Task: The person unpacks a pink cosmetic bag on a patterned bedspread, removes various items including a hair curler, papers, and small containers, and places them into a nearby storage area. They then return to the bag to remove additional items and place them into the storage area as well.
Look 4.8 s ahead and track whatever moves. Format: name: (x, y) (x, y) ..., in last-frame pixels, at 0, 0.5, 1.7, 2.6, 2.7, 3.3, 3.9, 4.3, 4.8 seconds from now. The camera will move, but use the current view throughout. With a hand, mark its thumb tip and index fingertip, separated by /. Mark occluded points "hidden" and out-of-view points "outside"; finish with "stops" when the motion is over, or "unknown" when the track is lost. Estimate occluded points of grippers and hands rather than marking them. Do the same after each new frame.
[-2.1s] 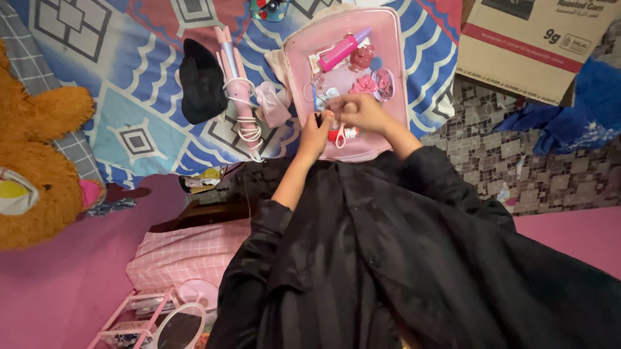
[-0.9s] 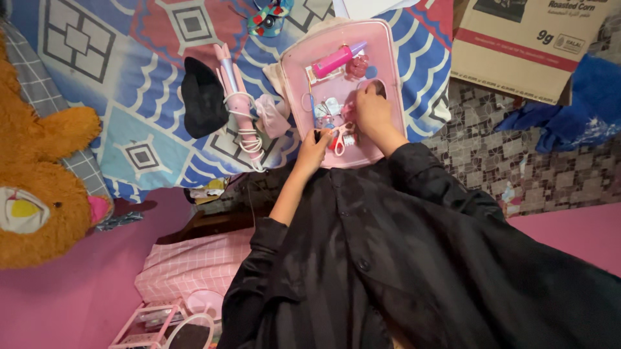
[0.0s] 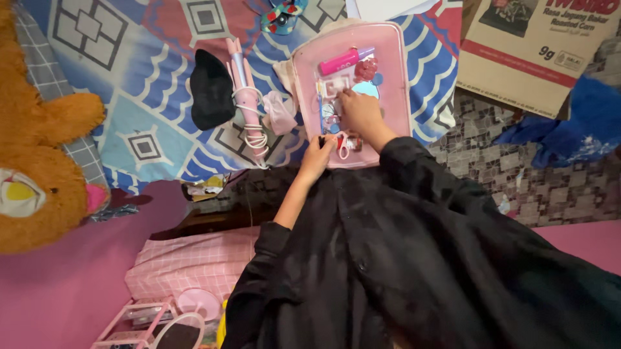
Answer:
small red and white box: (333, 88) (331, 95) (316, 138) (317, 141) (316, 141) (316, 144) (317, 153) (255, 206) (217, 246)
left hand: (334, 137)/(332, 137) (332, 139)/(331, 139) (317, 136)/(318, 138) (317, 137)/(318, 138) (316, 138)/(317, 138) (316, 141)/(319, 143) (322, 151)/(322, 140) (276, 196)/(274, 184) (239, 235)/(237, 230)
right hand: (346, 113)/(341, 96) (342, 96)/(349, 86) (355, 125)/(351, 114) (340, 106)/(343, 106) (349, 93)/(351, 91) (333, 119)/(341, 109) (324, 160)/(321, 145) (274, 208)/(274, 195) (233, 241)/(229, 232)

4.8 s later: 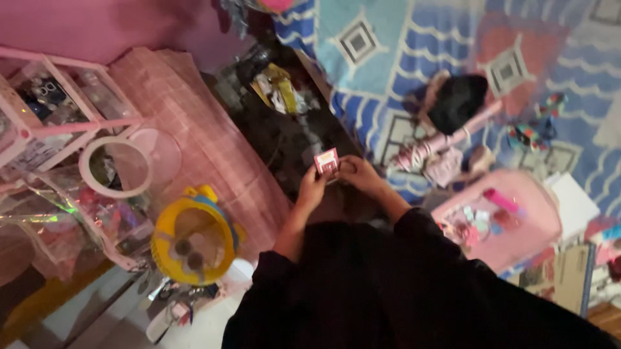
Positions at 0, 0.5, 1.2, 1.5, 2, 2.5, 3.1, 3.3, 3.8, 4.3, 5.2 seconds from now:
small red and white box: (327, 163) (304, 117) hidden hidden hidden hidden hidden hidden hidden hidden hidden
small bottle with red cap: (429, 218) (429, 218) (429, 218) (429, 218) (429, 218) (429, 218) (429, 218) hidden hidden hidden (511, 280)
left hand: (329, 171)/(325, 165) (303, 112)/(300, 115) (291, 120)/(294, 120) (293, 122)/(298, 123) (295, 121)/(294, 121) (306, 129)/(314, 127) (401, 220)/(401, 220) (437, 258)/(434, 256) (462, 256)/(468, 254) (465, 249)/(470, 240) (479, 261)/(482, 252)
right hand: (337, 175)/(336, 164) (309, 118)/(309, 114) (315, 111)/(315, 113) (308, 115)/(311, 103) (308, 114)/(311, 102) (321, 159)/(321, 152) (422, 236)/(422, 226) (447, 261)/(448, 253) (486, 275)/(490, 273) (476, 270)/(485, 266) (513, 295)/(515, 289)

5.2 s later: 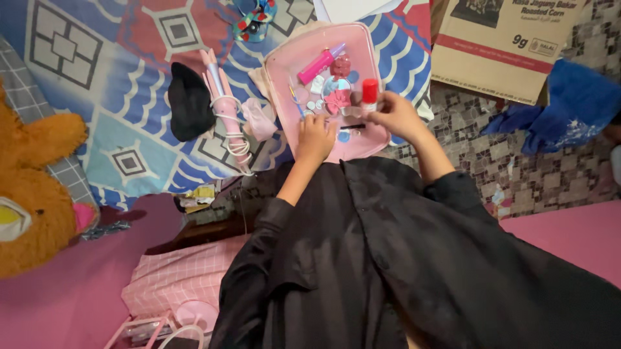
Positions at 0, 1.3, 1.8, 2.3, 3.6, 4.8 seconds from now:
small bottle with red cap: (369, 99) (293, 57) (298, 64) stops
left hand: (334, 125)/(327, 115) (296, 82)/(286, 57) (345, 129)/(346, 127) (336, 136)/(329, 129) (313, 125)/(323, 128) (301, 124)/(309, 126)
right hand: (369, 116)/(371, 105) (349, 82)/(353, 76) (341, 91)/(346, 78) (343, 125)/(342, 105) (348, 131)/(332, 118) (337, 131)/(337, 125)

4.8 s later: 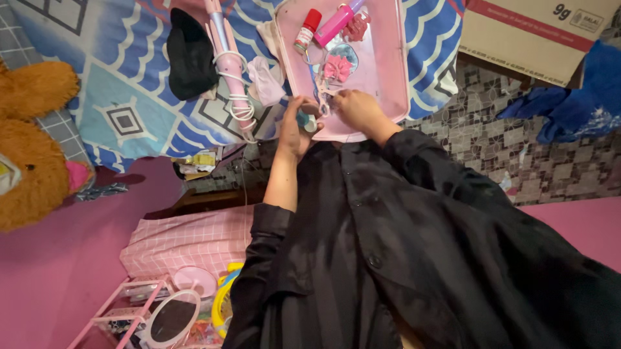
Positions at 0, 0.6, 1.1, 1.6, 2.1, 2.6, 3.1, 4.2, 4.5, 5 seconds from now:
small pink scissors: (323, 98) (323, 98) (335, 86) (345, 76) (346, 61) stops
handful of small round lids and scraps: (307, 121) (316, 126) (305, 131) (309, 131) (311, 130) (314, 129) (308, 137) stops
left hand: (298, 98)/(308, 102) (305, 101)/(318, 107) (298, 116)/(301, 116) (302, 114)/(305, 114) (305, 114)/(308, 114) (308, 109)/(319, 111) (304, 118)/(306, 124) (307, 118)/(310, 124) stops
right hand: (338, 108)/(338, 101) (326, 119)/(316, 106) (322, 94)/(330, 84) (350, 91)/(348, 82) (351, 101)/(349, 88) (322, 148)/(319, 140) (319, 94)/(319, 86) (322, 75)/(317, 65) (319, 83)/(317, 76) (340, 95)/(335, 90)

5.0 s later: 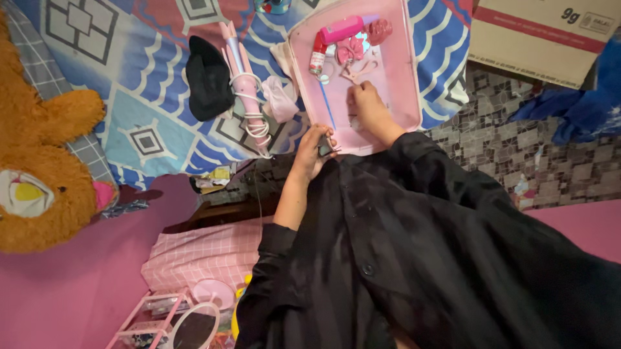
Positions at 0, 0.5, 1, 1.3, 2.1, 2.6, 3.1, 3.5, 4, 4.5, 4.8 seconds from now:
thin blue brush: (326, 102) (326, 102) (326, 102) (326, 102) (326, 102) (326, 102) (349, 90) (349, 124) (322, 75) stops
left hand: (322, 127)/(326, 132) (317, 135)/(320, 139) (317, 132)/(320, 137) (326, 125)/(333, 127) (313, 125)/(318, 132) (315, 135)/(319, 137) (316, 130)/(321, 134) (322, 127)/(326, 132) (324, 123)/(332, 123) (323, 121)/(338, 119) (317, 124)/(330, 125)
right hand: (353, 102)/(349, 98) (328, 61)/(322, 35) (341, 94)/(335, 83) (351, 119)/(340, 113) (342, 108)/(337, 101) (333, 100)/(331, 95) (360, 104)/(360, 101) (362, 115)/(365, 107) (354, 133)/(348, 129) (332, 146)/(325, 130) (346, 59)/(340, 47)

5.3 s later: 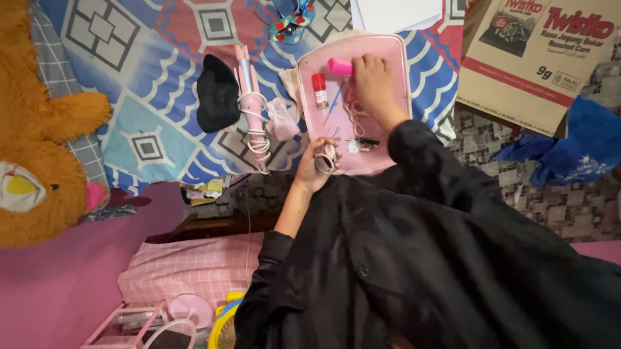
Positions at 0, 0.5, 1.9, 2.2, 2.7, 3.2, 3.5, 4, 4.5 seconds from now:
pink tube with purple cap: (344, 68) (330, 161) (282, 213) (237, 263) (186, 275) (204, 211) (204, 202) (199, 198) (199, 198)
handful of small round lids and scraps: (326, 160) hidden (314, 196) (276, 224) hidden hidden hidden hidden hidden
left hand: (319, 141)/(329, 143) (327, 141)/(342, 142) (295, 182)/(310, 177) (260, 221)/(271, 214) (210, 244)/(212, 238) (222, 202)/(221, 195) (230, 190)/(228, 190) (234, 192)/(229, 193) (208, 210)/(201, 210)
right hand: (351, 83)/(354, 62) (331, 170)/(337, 154) (301, 165)/(301, 169) (256, 202)/(263, 203) (193, 243)/(198, 243) (210, 195)/(215, 190) (219, 192)/(216, 188) (222, 194)/(216, 193) (208, 201)/(203, 197)

